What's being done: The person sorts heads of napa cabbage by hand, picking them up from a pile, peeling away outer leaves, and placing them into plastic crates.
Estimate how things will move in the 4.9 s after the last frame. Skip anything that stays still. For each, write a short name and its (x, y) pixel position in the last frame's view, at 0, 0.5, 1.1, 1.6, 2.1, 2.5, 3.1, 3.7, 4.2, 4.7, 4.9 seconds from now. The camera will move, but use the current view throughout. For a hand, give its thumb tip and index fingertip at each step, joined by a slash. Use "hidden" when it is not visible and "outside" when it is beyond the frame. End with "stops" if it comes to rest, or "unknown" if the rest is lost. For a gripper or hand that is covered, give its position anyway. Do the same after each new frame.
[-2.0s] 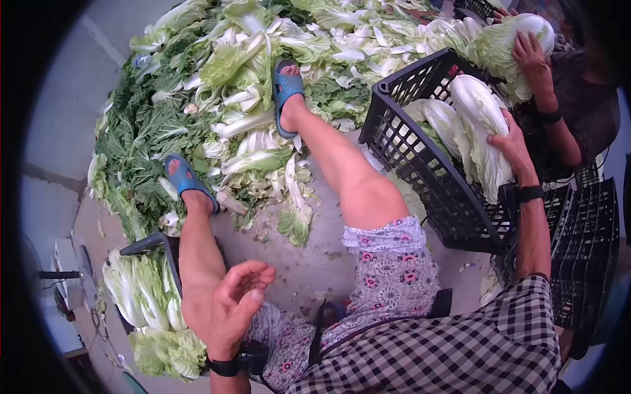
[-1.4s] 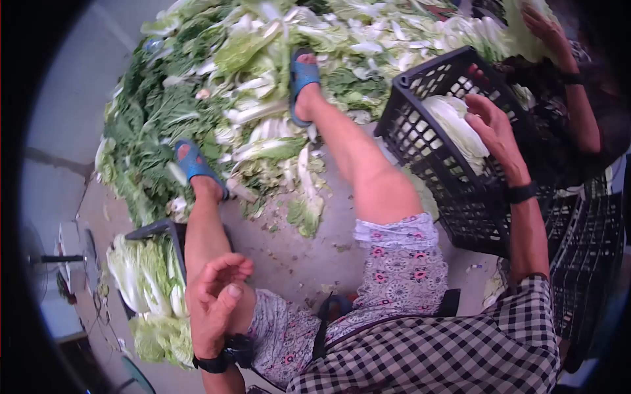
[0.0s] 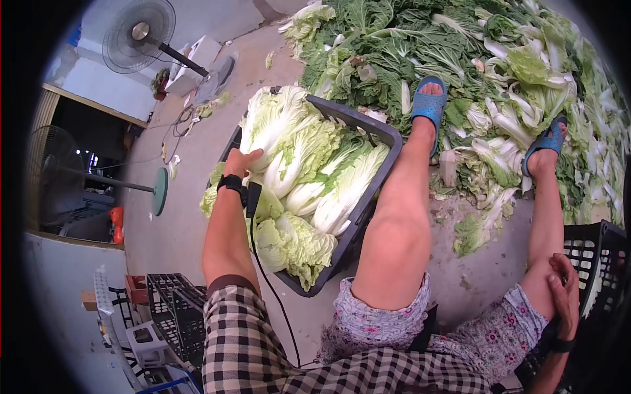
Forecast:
napa cabbage: (270, 123) (272, 125) (321, 83) (540, 250) (546, 246) (579, 242) hidden (603, 312) (592, 279) (594, 284) (594, 284)
left hand: (262, 150)/(250, 155) (256, 147)/(255, 156) (268, 125)/(230, 81) (539, 316)/(601, 189) (552, 313)/(545, 229) (524, 302)/(521, 257) (520, 308)/(513, 276) (509, 302)/(504, 275) (506, 299)/(500, 272) (424, 260)/(426, 226) (204, 190)/(196, 169)
right hand: (552, 277)/(557, 256) (551, 279)/(555, 256) (552, 288)/(577, 244) (549, 295)/(581, 224) (527, 331)/(543, 246) (576, 295)/(597, 251) unknown

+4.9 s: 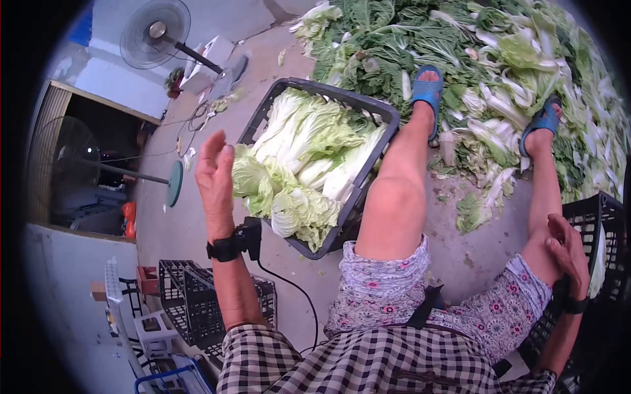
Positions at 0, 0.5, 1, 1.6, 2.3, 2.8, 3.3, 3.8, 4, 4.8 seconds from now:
napa cabbage: (314, 136) (314, 136) (316, 131) (301, 103) (504, 201) (509, 217) (501, 211) (510, 220) (575, 217) (603, 272)
left hand: (229, 146)/(222, 133) (250, 176)/(226, 167) (308, 156)/(288, 128) (264, 115)/(285, 110) (489, 161)/(499, 178) (520, 243)/(511, 166) (519, 210)/(502, 162) (523, 230)/(504, 172) (512, 224)/(501, 187) (500, 223)/(496, 203)
right hand: (550, 241)/(554, 216) (550, 234)/(554, 214) (550, 239)/(554, 222) (549, 239)/(555, 217) (496, 241)/(532, 183) (516, 260)/(541, 164) (510, 236)/(519, 185) (524, 243)/(527, 199) (583, 249)/(593, 214) unknown

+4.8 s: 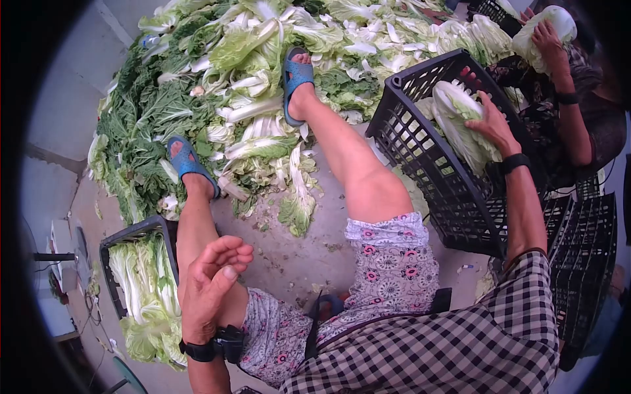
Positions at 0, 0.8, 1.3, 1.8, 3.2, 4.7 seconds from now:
napa cabbage: (465, 126) (451, 132) stops
napa cabbage: (171, 280) (171, 280) (171, 280) (173, 273) (103, 293) (239, 216)
left hand: (236, 269)/(239, 240) (120, 298)/(120, 286) (190, 338)/(181, 326) (191, 303)/(175, 297) (93, 314)/(63, 288) (249, 284)/(227, 246)
right hand: (470, 121)/(478, 93) (359, 210)/(352, 177) (355, 205)/(348, 182) (359, 207)/(352, 185) (339, 231)/(328, 161) (297, 296)/(268, 172)

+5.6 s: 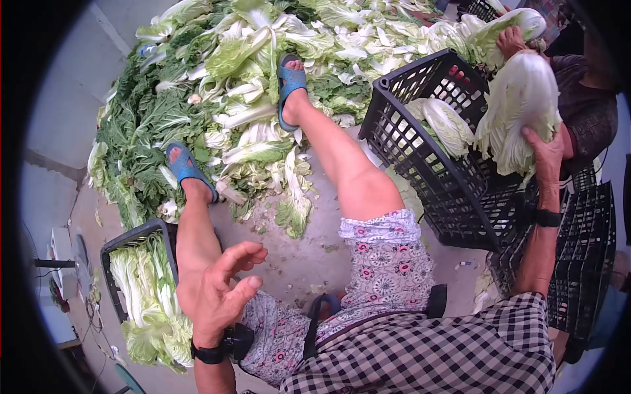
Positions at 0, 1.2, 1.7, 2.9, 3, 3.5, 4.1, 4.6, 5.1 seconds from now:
napa cabbage: (520, 113) (439, 126) stops
napa cabbage with green leaves: (152, 285) (152, 285) (166, 265) (270, 209) (277, 223) (250, 249) (233, 241) (237, 254) (216, 249)
cabbage leaf: hidden hidden hidden hidden hidden hidden (275, 236) (329, 140) (310, 171)
left hand: (264, 281)/(257, 247) (172, 336)/(163, 327) (182, 296)/(160, 279) (204, 250)/(210, 231) (190, 246)/(192, 218) (207, 233)/(214, 200) (212, 234)/(201, 203) (231, 263)/(214, 214) (153, 281)/(148, 239)
right hand: (525, 128)/(540, 106) (339, 194)/(337, 167) (342, 184)/(341, 162) (279, 240)/(264, 167) (281, 231)/(264, 169) (231, 201)/(228, 180) (244, 239)/(241, 206) (294, 145)/(287, 129) (284, 156)/(281, 132)

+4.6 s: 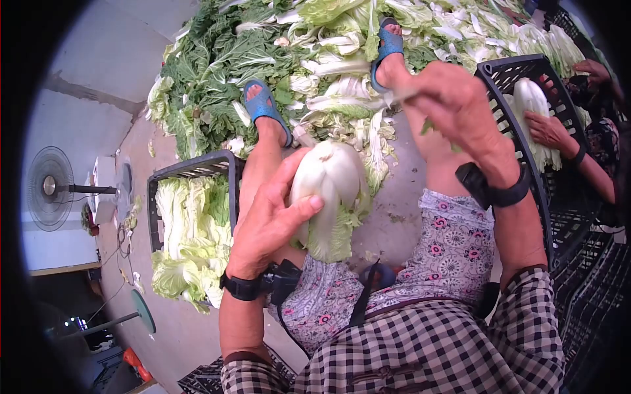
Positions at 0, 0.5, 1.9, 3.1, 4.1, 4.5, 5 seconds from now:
napa cabbage with green leaves: (328, 197) (298, 188) (553, 135) (530, 134) stops
napa cabbage: (178, 274) (178, 274) (178, 274) (178, 274) (183, 279) (179, 275) (146, 265)
cabbage leaf: (419, 110) (392, 131) stops
left hand: (327, 203)/(312, 148) (216, 209)/(219, 163) (302, 210)/(300, 170) (285, 209)/(284, 176) (177, 263)/(164, 252) (195, 270)/(180, 261) (140, 275)/(135, 266)
right hand: (417, 98)/(413, 79) (407, 105)/(397, 83) (575, 172)/(565, 125) (535, 152)/(532, 129) (443, 167)/(443, 147) (444, 165)/(444, 146) (447, 170)/(445, 147)

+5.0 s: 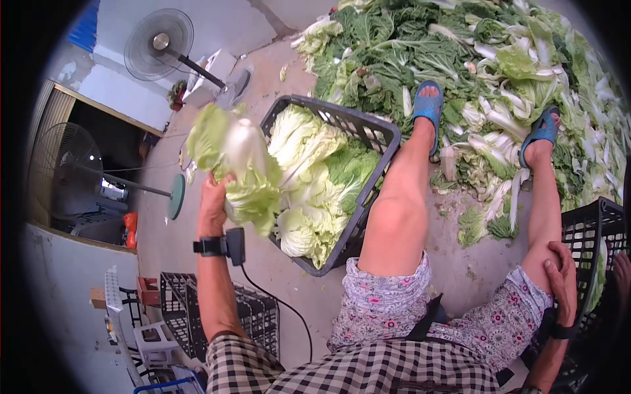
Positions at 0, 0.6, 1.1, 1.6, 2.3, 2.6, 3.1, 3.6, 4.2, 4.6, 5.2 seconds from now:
napa cabbage: (240, 167) (539, 257) (537, 234) (516, 226) (515, 244) (508, 225) (459, 187) (530, 221) (568, 212) hidden (606, 267)
left hand: (232, 173)/(229, 161) (518, 249)/(507, 201) (533, 271)/(534, 178) (520, 219)/(501, 159) (524, 254)/(516, 198) (517, 211)/(492, 160) (428, 153)/(425, 132) (527, 275)/(503, 193) (547, 289)/(537, 210) (530, 249)/(521, 223) (528, 244)/(517, 223)
right hand: (549, 263)/(554, 246) (563, 294)/(580, 200) (522, 259)/(546, 204) (549, 244)/(558, 214) (532, 250)/(547, 215) (533, 255)/(543, 221) (563, 243)/(572, 216) (555, 264)/(570, 195) (566, 277)/(586, 229) unknown

